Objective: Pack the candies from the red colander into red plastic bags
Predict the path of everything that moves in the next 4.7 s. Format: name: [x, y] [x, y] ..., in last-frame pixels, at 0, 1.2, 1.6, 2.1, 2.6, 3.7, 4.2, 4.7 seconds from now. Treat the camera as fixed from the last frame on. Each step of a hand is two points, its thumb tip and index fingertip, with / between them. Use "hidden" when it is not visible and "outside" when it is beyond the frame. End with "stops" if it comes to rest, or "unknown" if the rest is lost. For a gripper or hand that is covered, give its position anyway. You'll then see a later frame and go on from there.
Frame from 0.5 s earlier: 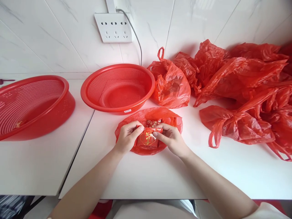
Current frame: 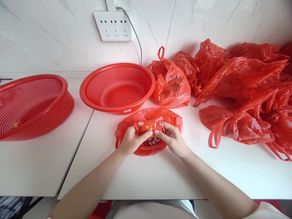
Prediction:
red and gold candy packet: [149, 127] [152, 124] [154, 122] [153, 121] [151, 128] [142, 130] [141, 127] [140, 125]
dark red floral candy packet: hidden hidden hidden hidden hidden [159, 126] [155, 124] [154, 123]
left hand: [152, 132]/[154, 127] [150, 133]/[152, 128] [150, 135]/[152, 131] [148, 131]/[150, 133] [152, 137]/[156, 132] [146, 133]/[146, 133] [143, 133]/[142, 124] [149, 136]/[148, 130]
right hand: [156, 131]/[153, 130] [161, 125]/[157, 130] [164, 123]/[162, 131] [157, 129]/[154, 133] [156, 137]/[154, 136] [155, 142]/[162, 151] [161, 128]/[159, 121] [166, 126]/[167, 120]

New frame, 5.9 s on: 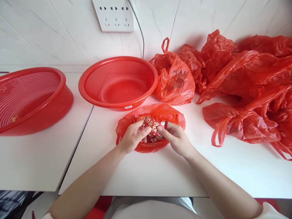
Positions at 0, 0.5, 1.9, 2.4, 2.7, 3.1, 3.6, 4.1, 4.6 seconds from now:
red and gold candy packet: [139, 118] [139, 118] [139, 118] [139, 118] [143, 120] [154, 122] [151, 128] [152, 130] [150, 130]
dark red floral candy packet: [153, 126] [151, 128] [155, 131] [159, 121] stops
left hand: [151, 127]/[152, 131] [150, 127]/[147, 132] [155, 136]/[154, 132] [143, 125]/[138, 119] [142, 126]/[140, 112] [151, 129]/[145, 109] [153, 133]/[157, 130] [154, 134]/[155, 135] [143, 123]/[141, 114]
right hand: [158, 128]/[156, 133] [155, 132]/[156, 138] [158, 134]/[158, 134] [166, 122]/[170, 110] [161, 127]/[160, 118] [161, 126]/[160, 129] [160, 133]/[159, 135] [158, 136]/[160, 137] [163, 126]/[159, 128]

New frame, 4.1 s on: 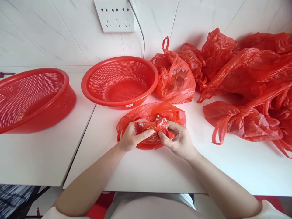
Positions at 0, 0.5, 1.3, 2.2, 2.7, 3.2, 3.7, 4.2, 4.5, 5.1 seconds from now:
red plastic bag: [151, 125] [151, 125] [153, 135] [132, 165] [132, 165] [132, 165] [132, 165] [132, 165] [147, 134] [152, 130]
large red colander: [31, 100] [31, 100] [31, 100] [16, 101] hidden outside outside outside stops
left hand: [154, 131]/[155, 132] [143, 120]/[141, 112] [120, 135]/[117, 141] [62, 121]/[69, 115] unknown
right hand: [159, 133]/[160, 134] [163, 123]/[159, 126] [178, 120]/[177, 116] [142, 96]/[138, 98] [89, 96]/[77, 102] [27, 137]/[27, 140] [40, 129]/[34, 131] [79, 141]/[55, 141] [172, 113]/[175, 109] [185, 113]/[186, 112]

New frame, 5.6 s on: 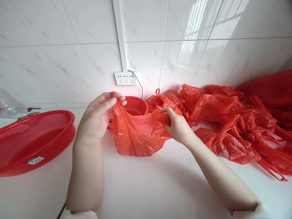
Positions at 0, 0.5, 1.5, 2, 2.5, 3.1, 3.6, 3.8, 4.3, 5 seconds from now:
red plastic bag: [139, 134] [140, 132] [129, 137] [141, 134] [142, 132] [154, 130] [156, 142] [152, 143] [185, 138] [260, 126]
left hand: [117, 99]/[120, 97] [140, 120]/[140, 104] [134, 107]/[142, 112] [135, 123]/[145, 119] [129, 115]/[137, 109] [115, 117]/[123, 100] [134, 130]/[135, 118] [134, 131]/[134, 117] [127, 122]/[125, 112] [134, 129]/[132, 120]
right hand: [162, 123]/[161, 117] [154, 108]/[155, 113] [153, 123]/[149, 124] [143, 111]/[136, 105] [153, 106]/[151, 103] [189, 88]/[178, 100] [157, 125]/[161, 124] [146, 155]/[144, 142] unknown

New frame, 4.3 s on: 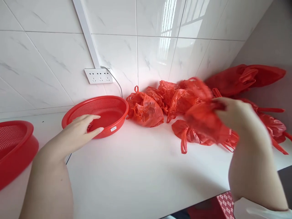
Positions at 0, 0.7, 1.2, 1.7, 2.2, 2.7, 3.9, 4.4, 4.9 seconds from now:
red plastic bag: [166, 134] [217, 116] stops
red plastic bag: [182, 100] [182, 100] [183, 102] [176, 99] [162, 95] hidden [130, 146] [122, 151] [123, 154]
left hand: [102, 128]/[99, 117] [109, 135]/[109, 125] [112, 138]/[115, 130] [113, 138]/[116, 130] [111, 132]/[114, 122] [67, 135]/[66, 118] [126, 151]/[122, 158] [123, 147]/[119, 154] [115, 165]/[119, 166]

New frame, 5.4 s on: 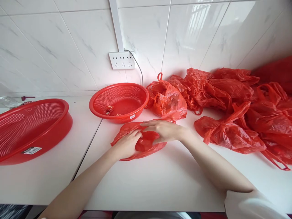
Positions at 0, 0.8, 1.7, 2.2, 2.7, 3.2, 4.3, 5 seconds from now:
small red colander: [119, 102] [120, 100] [128, 92] [119, 91] [126, 87] [123, 88] [128, 88] [128, 88]
small orange-red candy: hidden hidden hidden [142, 120] [143, 128] [143, 137] stops
small red and white candy: hidden [125, 116] [125, 116] [125, 116] [125, 116] [138, 120] hidden hidden
small red and white candy: hidden [113, 113] [113, 113] [113, 113] [113, 113] [113, 113] [135, 120] [140, 117]
left hand: [141, 149]/[144, 139] [123, 123]/[126, 121] [132, 132]/[134, 123] [128, 129]/[130, 124] [131, 131]/[134, 123] [129, 130]/[132, 121] [130, 131]/[134, 123] [130, 130]/[133, 123]
right hand: [154, 141]/[141, 131] [150, 121]/[142, 112] [139, 126]/[132, 122] [143, 120]/[139, 119] [137, 133]/[132, 121] [140, 120]/[137, 114] [140, 125]/[134, 119] [141, 117]/[141, 116]

